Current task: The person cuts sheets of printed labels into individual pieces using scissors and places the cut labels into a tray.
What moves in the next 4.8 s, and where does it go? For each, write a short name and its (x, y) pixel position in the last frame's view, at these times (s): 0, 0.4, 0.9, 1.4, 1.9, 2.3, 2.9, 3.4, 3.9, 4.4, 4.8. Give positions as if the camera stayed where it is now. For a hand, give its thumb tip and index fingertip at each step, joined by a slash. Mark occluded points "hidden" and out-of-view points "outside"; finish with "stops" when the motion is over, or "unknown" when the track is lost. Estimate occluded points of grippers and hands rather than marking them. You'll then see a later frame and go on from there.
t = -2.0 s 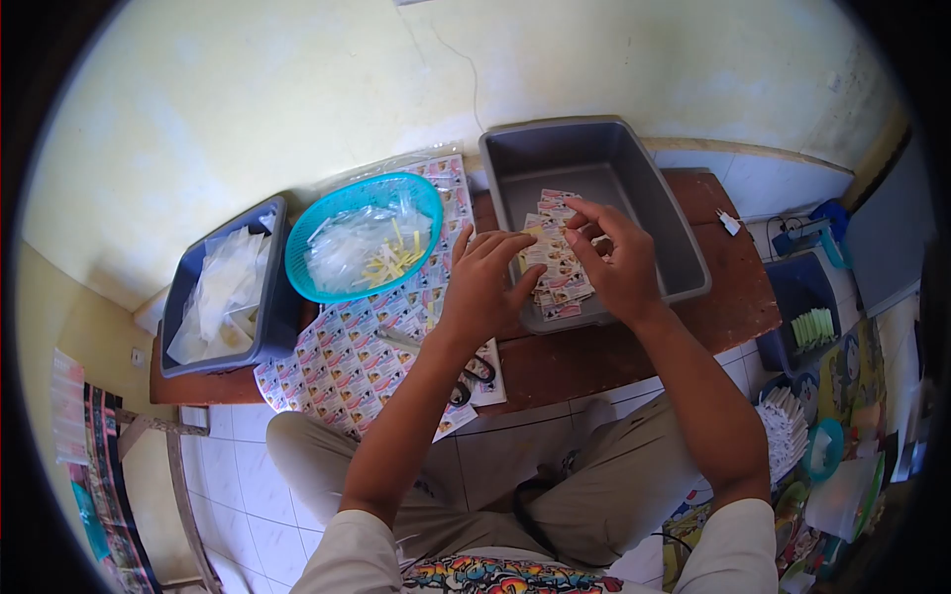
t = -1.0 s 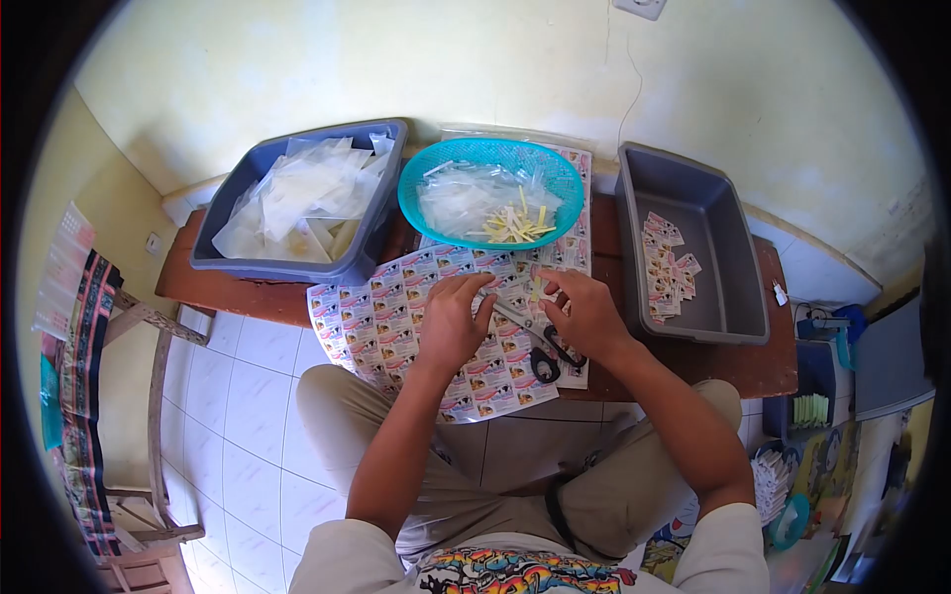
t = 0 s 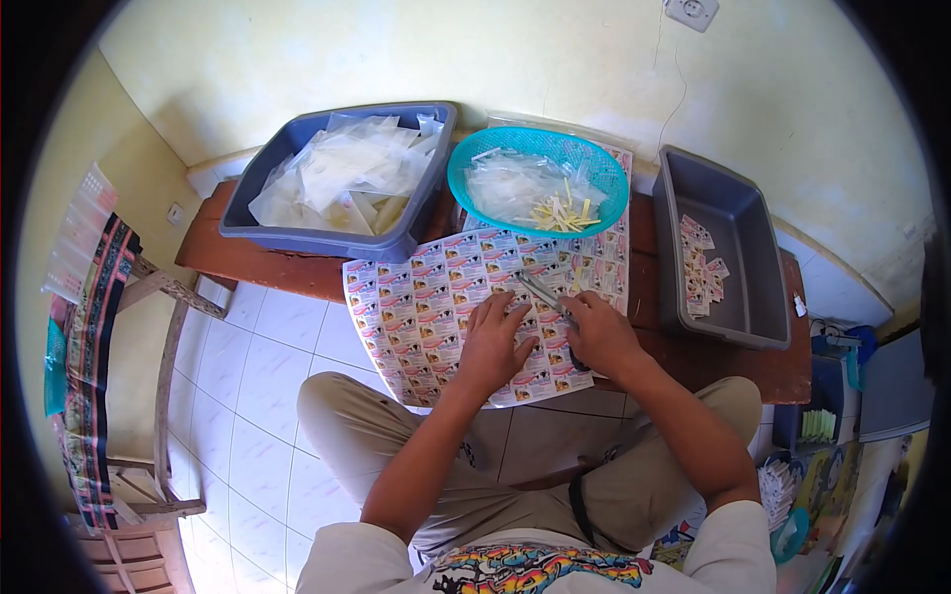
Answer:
teal plastic basket: (538, 183) (538, 183) (538, 183) (538, 183) (538, 183) (538, 183) (537, 178) (549, 164) (549, 164) (547, 170) (547, 172)
left hand: (531, 342)/(526, 305) (535, 349)/(524, 307) (541, 338)/(521, 295) (536, 329)/(517, 292) (524, 268)/(510, 228) (518, 238)/(523, 215) (515, 226)/(522, 220) (506, 209)/(517, 205) (503, 215)/(516, 209) (501, 220)/(515, 210) (511, 231)/(523, 219)
right hand: (572, 331)/(564, 305) (585, 348)/(576, 311) (580, 345)/(571, 308) (584, 343)/(574, 308) (586, 275)/(596, 237) (584, 242)/(592, 210) (581, 234)/(594, 221) (590, 221)/(605, 208) (590, 223)/(602, 202) (583, 232)/(594, 204) (582, 238)/(593, 209)

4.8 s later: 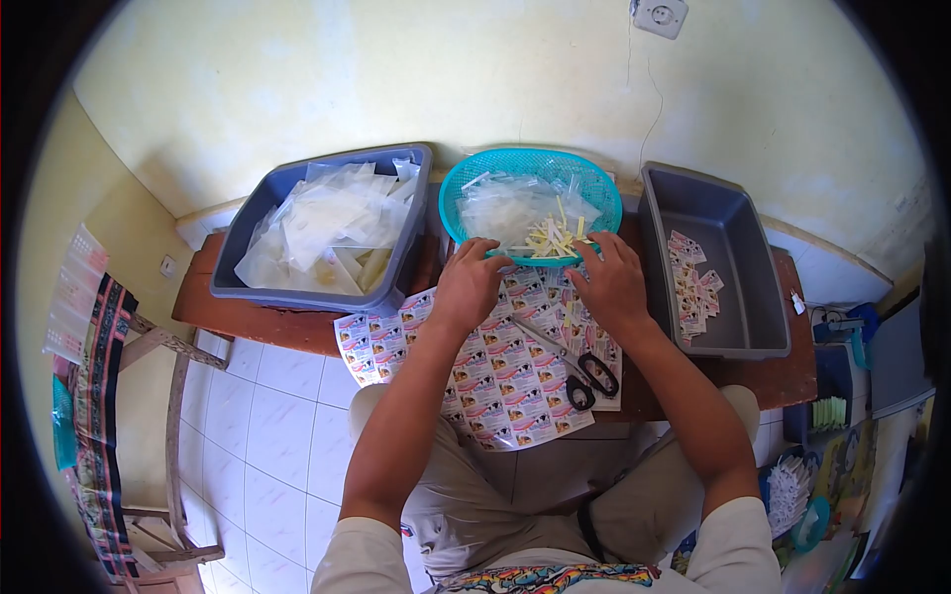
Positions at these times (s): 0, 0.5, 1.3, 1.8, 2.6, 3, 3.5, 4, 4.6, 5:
black-handled scissors: (568, 358) (568, 358) (568, 358) (561, 355) (562, 361) (561, 364) (558, 370) (560, 376) (560, 374) (556, 362)
printed label sheet: (465, 362) (465, 362) (465, 362) (450, 364) (447, 370) stops
left hand: (498, 277)/(508, 262) (507, 283)/(512, 269) (520, 361)/(510, 322) (526, 373)/(510, 336) (521, 370)/(504, 335) (521, 373)/(502, 339) (521, 373)/(500, 336) (524, 378)/(502, 341) (534, 390)/(509, 351) (523, 356)/(501, 323)
right hand: (571, 275)/(579, 244) (570, 276)/(577, 246) (563, 357)/(559, 328) (579, 388)/(567, 360) (581, 395)/(569, 355) (581, 399)/(567, 360) (578, 407)/(566, 363) (574, 410)/(562, 366) (576, 410)/(564, 366) (568, 397)/(561, 353)

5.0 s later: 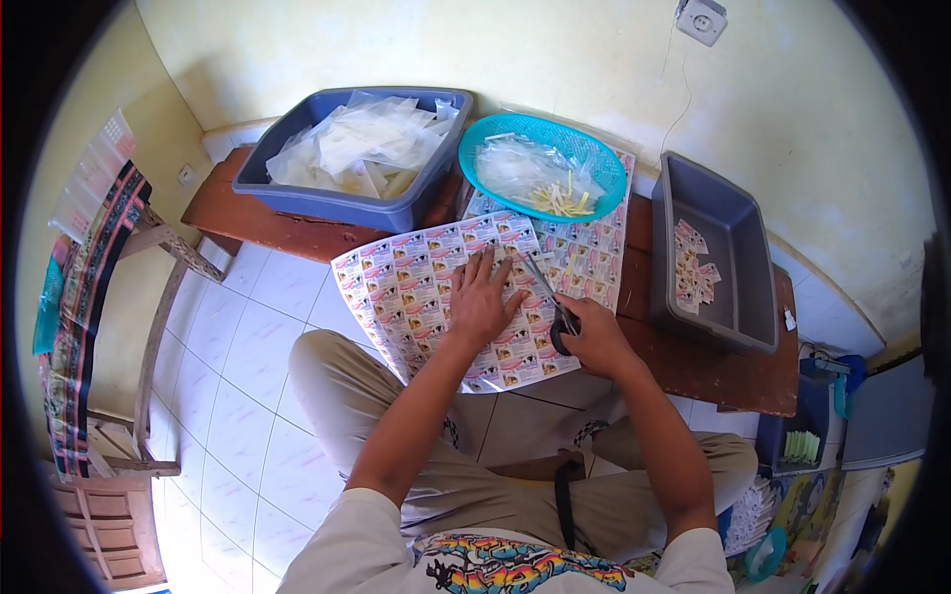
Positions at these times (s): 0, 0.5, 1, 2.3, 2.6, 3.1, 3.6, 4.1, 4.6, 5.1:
black-handled scissors: (553, 301) (551, 284) (552, 283) (588, 385) (586, 383) (590, 388) (595, 406) (597, 409) (582, 388) (575, 376)
left hand: (522, 292)/(507, 257) (520, 281)/(506, 250) (518, 309)/(501, 272) (524, 300)/(505, 267) (537, 328)/(511, 285) (544, 356)/(514, 285) unknown
right hand: (559, 337)/(559, 295) (554, 318)/(554, 276) (559, 316)/(555, 276) (585, 416)/(584, 368) (582, 412)/(582, 364) (586, 417)/(584, 367) (594, 435)/(591, 387) (595, 436)/(591, 390) (579, 413)/(576, 369) (573, 404)/(571, 363)

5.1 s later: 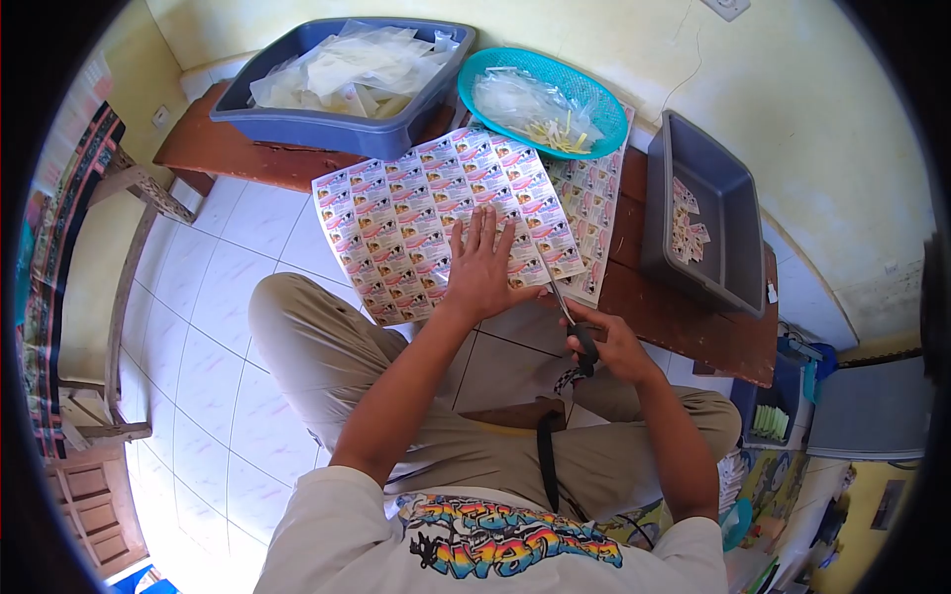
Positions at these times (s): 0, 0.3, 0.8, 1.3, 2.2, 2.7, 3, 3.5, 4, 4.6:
black-handled scissors: (568, 313) (566, 312) (566, 313) (565, 311) (564, 312) (566, 315) (566, 309) (563, 298) (560, 289) (561, 291)
right hand: (566, 343)/(563, 301) (567, 342)/(564, 301) (565, 342)/(562, 301) (566, 343)/(563, 301) (563, 343)/(560, 303) (563, 344)/(561, 302) (564, 335)/(563, 295) (559, 323)/(561, 288) stops

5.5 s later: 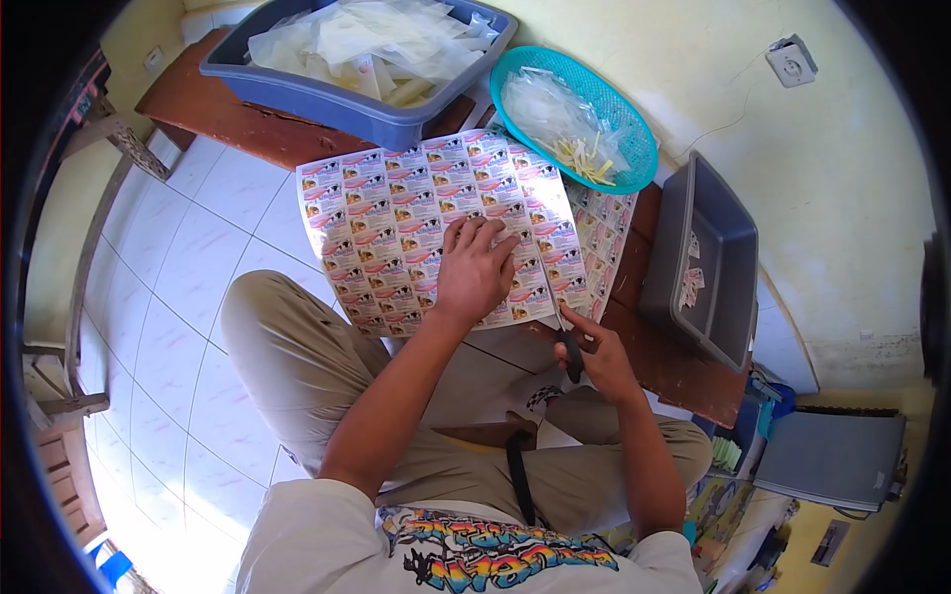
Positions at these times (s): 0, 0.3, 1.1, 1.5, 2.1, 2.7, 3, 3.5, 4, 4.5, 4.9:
black-handled scissors: (560, 321) (559, 311) (555, 301) (556, 302) (555, 302) (554, 303) (551, 299) stops
right hand: (554, 348)/(562, 307) (553, 338)/(559, 298) (553, 329)/(558, 292) (552, 328)/(558, 290) (551, 328)/(556, 290) (550, 328)/(556, 293) (547, 325)/(552, 288) (545, 319)/(551, 284) stops

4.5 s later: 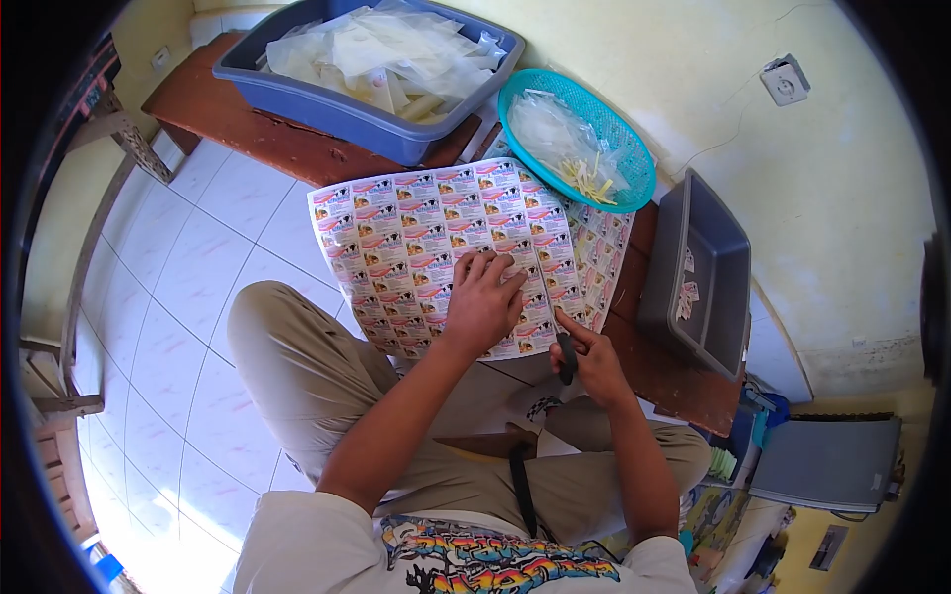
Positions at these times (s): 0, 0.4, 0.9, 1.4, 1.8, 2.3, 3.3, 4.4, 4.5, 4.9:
black-handled scissors: (556, 324) (557, 321) (556, 308) (553, 302) (552, 301) (552, 302) (549, 295) (550, 284) stops
right hand: (550, 347)/(555, 312) (552, 345)/(557, 308) (556, 336)/(554, 304) (552, 328)/(554, 297) (550, 326)/(554, 293) (548, 329)/(552, 294) (548, 321)/(551, 286) (549, 306)/(551, 277) stops

